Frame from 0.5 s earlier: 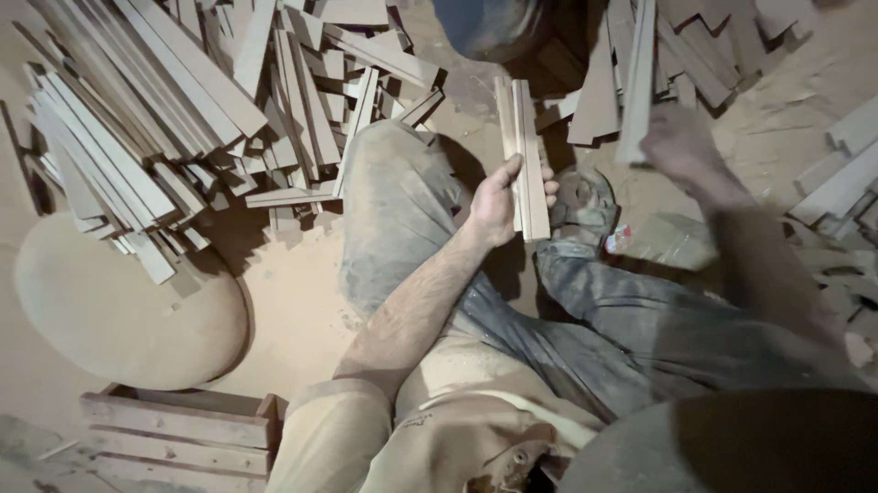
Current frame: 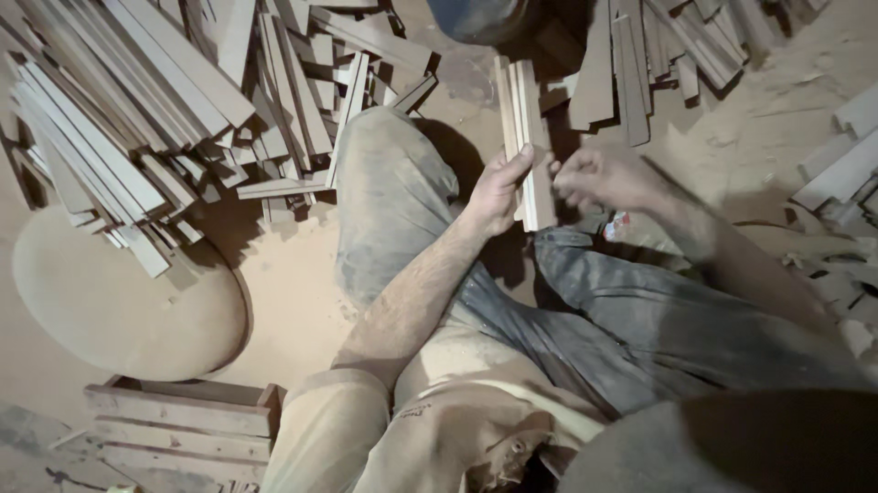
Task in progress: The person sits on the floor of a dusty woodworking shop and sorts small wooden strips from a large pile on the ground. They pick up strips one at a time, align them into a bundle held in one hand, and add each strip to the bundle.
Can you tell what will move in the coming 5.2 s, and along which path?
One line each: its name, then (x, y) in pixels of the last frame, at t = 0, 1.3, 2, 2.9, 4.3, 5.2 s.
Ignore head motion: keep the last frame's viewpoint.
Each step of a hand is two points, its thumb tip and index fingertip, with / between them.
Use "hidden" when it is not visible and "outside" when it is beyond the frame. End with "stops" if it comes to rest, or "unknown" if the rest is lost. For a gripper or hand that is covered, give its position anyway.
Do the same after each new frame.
thick bundle of wooden strips: (527, 142) (515, 143) (524, 147) (531, 152) (567, 139) (105, 96)
pale flat wooden strip: (632, 79) (632, 79) (632, 79) (611, 100) hidden hidden
tan wooden strip: (595, 66) (593, 48) (541, 143) hidden hidden hidden
left hand: (526, 146)/(545, 153) (515, 145)/(539, 146) (526, 164)/(545, 147) (536, 163)/(557, 156) (587, 163)/(579, 149) (194, 170)/(160, 168)
right hand: (561, 176)/(567, 177) (561, 119)/(598, 99) (570, 198)/(567, 198) (628, 138)/(628, 134) (565, 124)/(557, 111) (608, 103)/(631, 86)

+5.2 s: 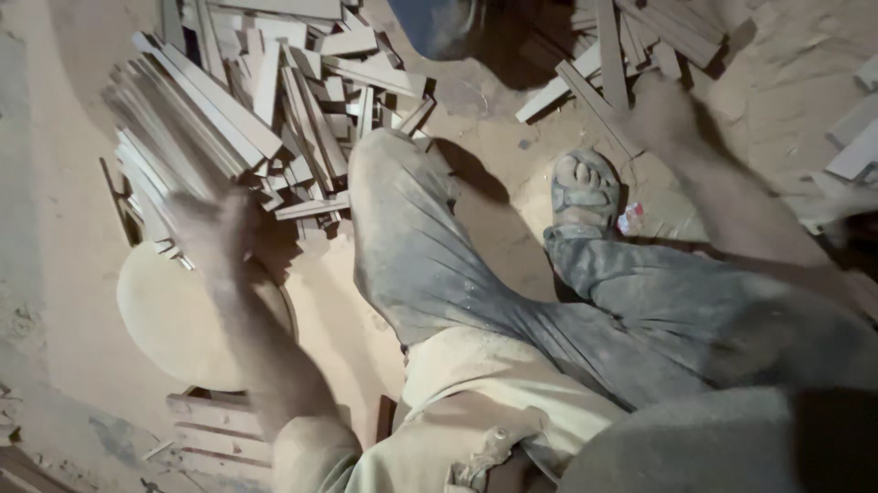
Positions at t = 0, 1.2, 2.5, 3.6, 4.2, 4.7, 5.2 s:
thick bundle of wooden strips: (167, 144) (150, 172) stops
small bundle of wooden strips: hidden (521, 156) (531, 146) (539, 143) (537, 144) (525, 142) (553, 156)
flat tan wooden strip: hidden hidden hidden hidden (620, 20) (621, 143) (566, 154)
left hand: (243, 203)/(218, 204) (529, 152)/(548, 157) (513, 134)/(551, 147) (519, 137)/(566, 140) (530, 137)/(557, 147) (531, 142)/(548, 143) (545, 155)/(573, 159)
right hand: (613, 102)/(635, 83) (630, 113)/(638, 102) (717, 21)/(714, 0) (552, 181)/(559, 165) (625, 84)/(654, 56) (696, 79)/(693, 57) (603, 65)/(607, 41)

